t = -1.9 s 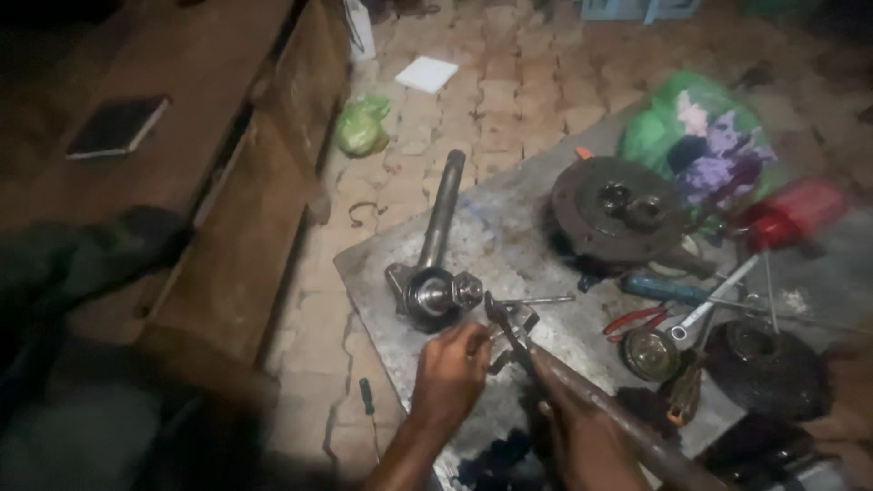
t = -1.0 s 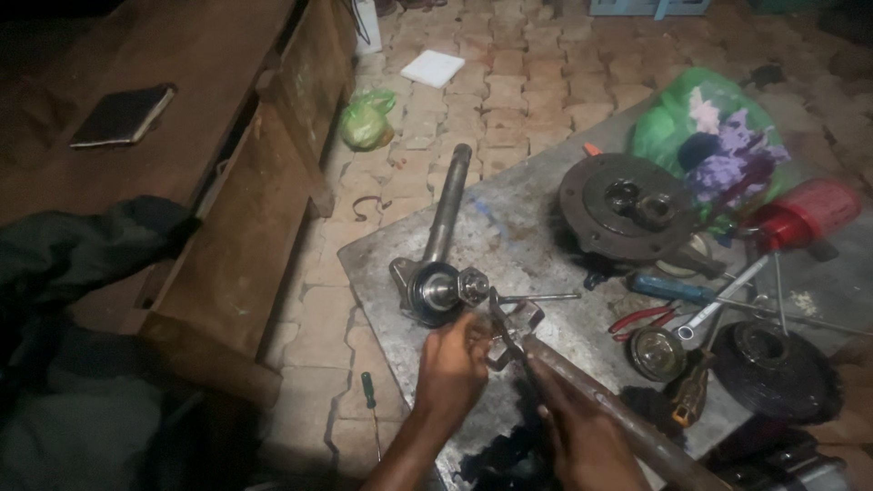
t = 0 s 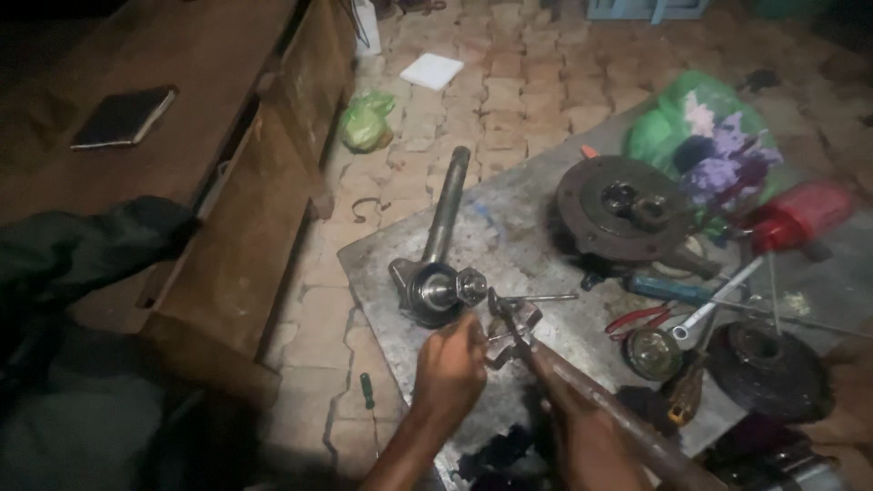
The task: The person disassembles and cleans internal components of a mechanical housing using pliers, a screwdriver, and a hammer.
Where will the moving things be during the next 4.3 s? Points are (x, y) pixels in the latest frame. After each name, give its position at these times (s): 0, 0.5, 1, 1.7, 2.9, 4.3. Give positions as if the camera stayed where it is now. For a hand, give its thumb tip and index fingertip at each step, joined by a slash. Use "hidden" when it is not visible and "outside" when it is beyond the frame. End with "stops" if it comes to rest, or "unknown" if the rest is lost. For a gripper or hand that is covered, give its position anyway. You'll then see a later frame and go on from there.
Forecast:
blue-handled pliers: (532, 363) (546, 354) (538, 353) (548, 349) (563, 339) (541, 352)
left hand: (473, 340)/(479, 334) (482, 344)/(483, 334) (493, 347)/(494, 341) (495, 349)/(495, 337) (504, 346)/(495, 344) (503, 344)/(489, 338)
right hand: (561, 397)/(538, 351) (564, 397)/(558, 335) (555, 400)/(549, 339) (557, 390)/(562, 338) (584, 397)/(581, 336) (574, 409)/(559, 343)

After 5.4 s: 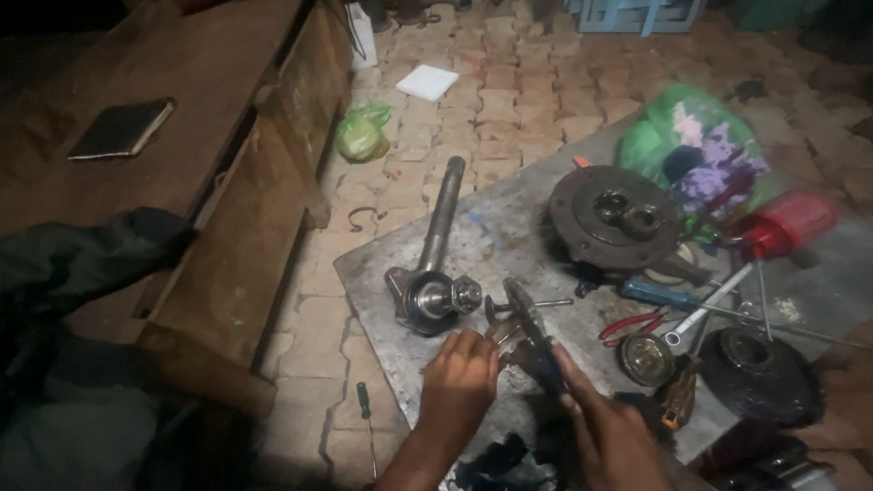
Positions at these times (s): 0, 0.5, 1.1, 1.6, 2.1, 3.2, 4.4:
blue-handled pliers: (542, 349) (543, 350) (542, 357) (538, 358) (536, 360) (554, 337) (524, 404)
thin metal cotter pin: (505, 340) (504, 345) (504, 352) (500, 351) (499, 347) (508, 338) (427, 264)
left hand: (496, 352)/(491, 347) (502, 359)/(493, 341) (490, 358)/(491, 348) (484, 362)/(488, 348) (485, 359)/(490, 340) (492, 356)/(489, 343) (421, 268)/(414, 251)
right hand: (572, 409)/(568, 355) (561, 399)/(558, 338) (561, 398)/(558, 342) (562, 402)/(551, 340) (553, 396)/(546, 337) (579, 405)/(575, 346) (558, 430)/(540, 374)

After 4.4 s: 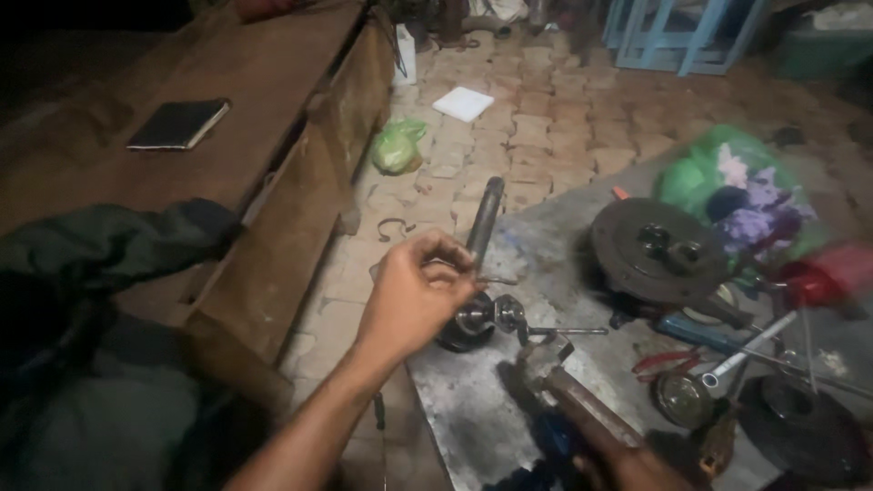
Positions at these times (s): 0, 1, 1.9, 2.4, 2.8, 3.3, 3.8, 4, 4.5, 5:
blue-handled pliers: (552, 430) (541, 411) (541, 411) (541, 411) (541, 411) (541, 411) (541, 411) (541, 411) (533, 407) (524, 402)
thin metal cotter pin: (477, 278) (484, 299) (472, 282) (479, 282) (480, 276) (479, 277) (483, 286) (485, 283) (481, 291) (487, 294)
left hand: (472, 282)/(466, 264) (492, 313)/(495, 298) (481, 282)/(481, 266) (485, 285)/(481, 272) (479, 279)/(477, 269) (480, 282)/(478, 272) (473, 286)/(470, 277) (482, 286)/(481, 282) (473, 284)/(468, 280) (492, 297)/(486, 294)
right hand: (585, 461)/(569, 401) (502, 344)/(505, 293) (597, 318)/(626, 291) (629, 341)/(643, 297) (635, 353)/(652, 318) (636, 361)/(646, 322) (596, 426)/(600, 415) (587, 455)/(568, 417) (572, 453)/(551, 414) (547, 430)/(539, 384)

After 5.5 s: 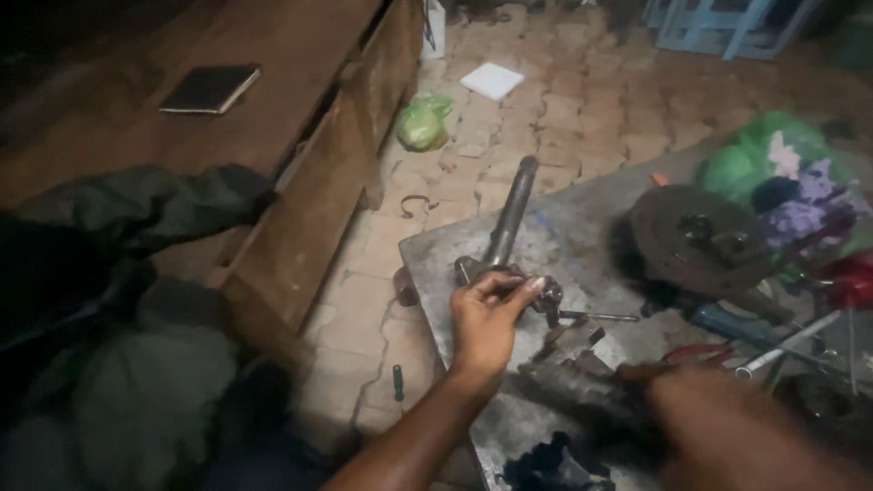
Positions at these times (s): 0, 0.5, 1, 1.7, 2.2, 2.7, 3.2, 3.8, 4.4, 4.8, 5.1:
blue-handled pliers: (593, 396) (531, 249) (537, 275) (533, 256) (568, 276) (573, 275) (555, 255) (705, 326) (689, 341) (661, 319) (655, 331)
steel spindle shaft with bearing and castle nut: (496, 259) (496, 259) (496, 259) (496, 259) (496, 259) (496, 259) (496, 259) (511, 259) (507, 256) (505, 257) (516, 253)
thin metal cotter pin: (529, 284) (517, 290) (504, 296) (384, 226) (382, 227) (391, 227) (398, 225) hidden hidden hidden hidden
left hand: (538, 285)/(532, 284) (535, 289)/(537, 283) (541, 295)/(540, 292) (409, 238)/(393, 207) (406, 238)/(391, 208) (413, 240)/(400, 212) (421, 240)/(408, 212) (547, 298)/(542, 281) (556, 265)/(544, 265) (550, 266)/(534, 263) (562, 278)/(550, 275)
right hand: (655, 452)/(626, 399) (606, 262)/(530, 242) (587, 264)/(550, 267) (631, 274)/(612, 271) (640, 274)/(603, 268) (613, 264)/(539, 254) (636, 271)/(580, 255) (689, 368)/(685, 342) (654, 387)/(636, 359) (627, 370)/(608, 328) (636, 386)/(602, 358)

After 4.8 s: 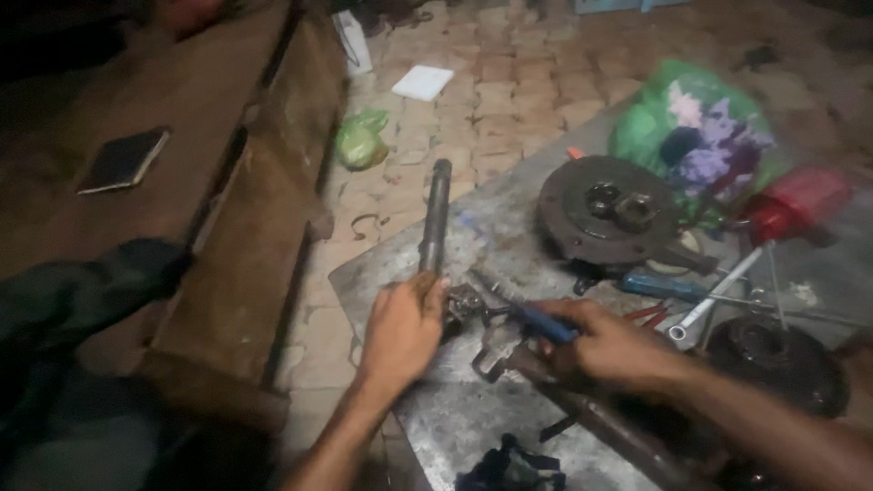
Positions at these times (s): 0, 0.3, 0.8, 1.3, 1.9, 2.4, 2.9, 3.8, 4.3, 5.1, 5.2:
blue-handled pliers: (532, 316) (527, 330) (539, 315) (517, 318) (538, 312) (547, 317) (527, 433) (512, 422) (501, 414) stops
steel spindle shaft with bearing and castle nut: (430, 269) (432, 264) (432, 263) (429, 268) (425, 271) (419, 271) (421, 284) (421, 284) (425, 275) (460, 216) (472, 205)
dark cloth rag: (507, 469) (507, 469) (507, 469) (507, 469) (507, 469) (507, 469) (507, 469) (533, 382) (504, 437) stops
left hand: (441, 279)/(434, 276) (449, 290)/(445, 287) (450, 274)/(442, 303) (460, 286)/(451, 315) (457, 283)/(432, 330) (478, 337)/(461, 275) (398, 302)/(378, 276) (469, 399)/(471, 361) (468, 327)/(391, 263) (474, 261)/(448, 206) (479, 250)/(460, 194)
right hand: (536, 365)/(523, 323) (549, 379)/(520, 355) (536, 352)/(514, 325) (525, 364)/(499, 332) (544, 346)/(543, 293) (588, 364)/(551, 290) (568, 446)/(532, 399) (549, 402)/(535, 363) (560, 364)/(557, 330) (555, 178)/(572, 145) (553, 180)/(571, 147)

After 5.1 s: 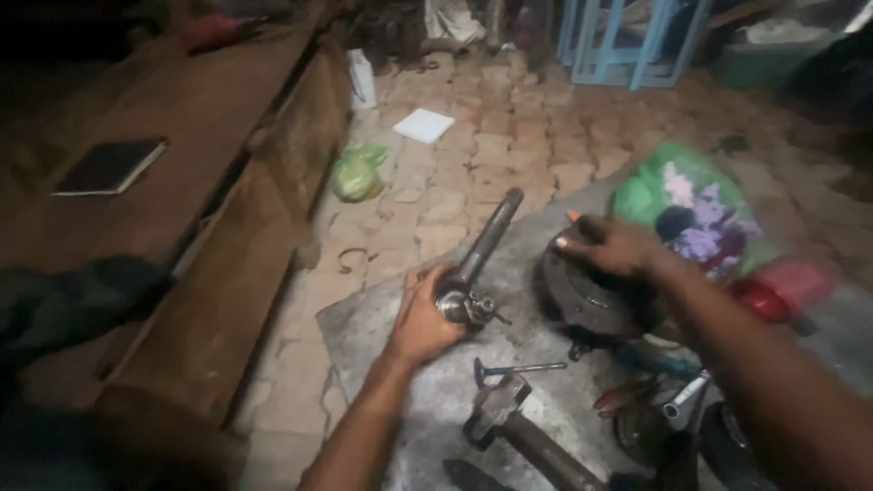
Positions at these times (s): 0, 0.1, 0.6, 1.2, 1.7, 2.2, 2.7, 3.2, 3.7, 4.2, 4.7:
blue-handled pliers: (480, 479) (480, 479) (480, 479) (480, 479) (480, 479) (480, 479) (480, 479) outside outside outside outside
steel spindle shaft with bearing and castle nut: (467, 277) (478, 267) (522, 231) (525, 232) (527, 251) stops
heavy hammer: (543, 453) (543, 453) (543, 453) (543, 453) (543, 453) (548, 461) (593, 438) outside (855, 405) (849, 391) (864, 400)
red oil can: (783, 289) (783, 289) (783, 289) (783, 289) (783, 289) (783, 289) (783, 289) (783, 289) (783, 289) (800, 254) (813, 249)
left hand: (476, 324)/(454, 264) (481, 312)/(466, 252) (527, 272)/(515, 224) (534, 262)/(532, 248) (523, 297)/(506, 239) outside/(498, 481) outside/(523, 485) outside outside/(495, 467) outside/(489, 464) (448, 483)/(442, 422)
right hand: (561, 246)/(577, 213) (559, 247)/(576, 214) (586, 239)/(588, 223) (700, 271)/(693, 256) (634, 354)/(643, 356) outside/(563, 459) (614, 471)/(591, 417) (865, 275)/outside (768, 345)/(789, 319) (846, 294)/(855, 289) (832, 252)/(839, 244)

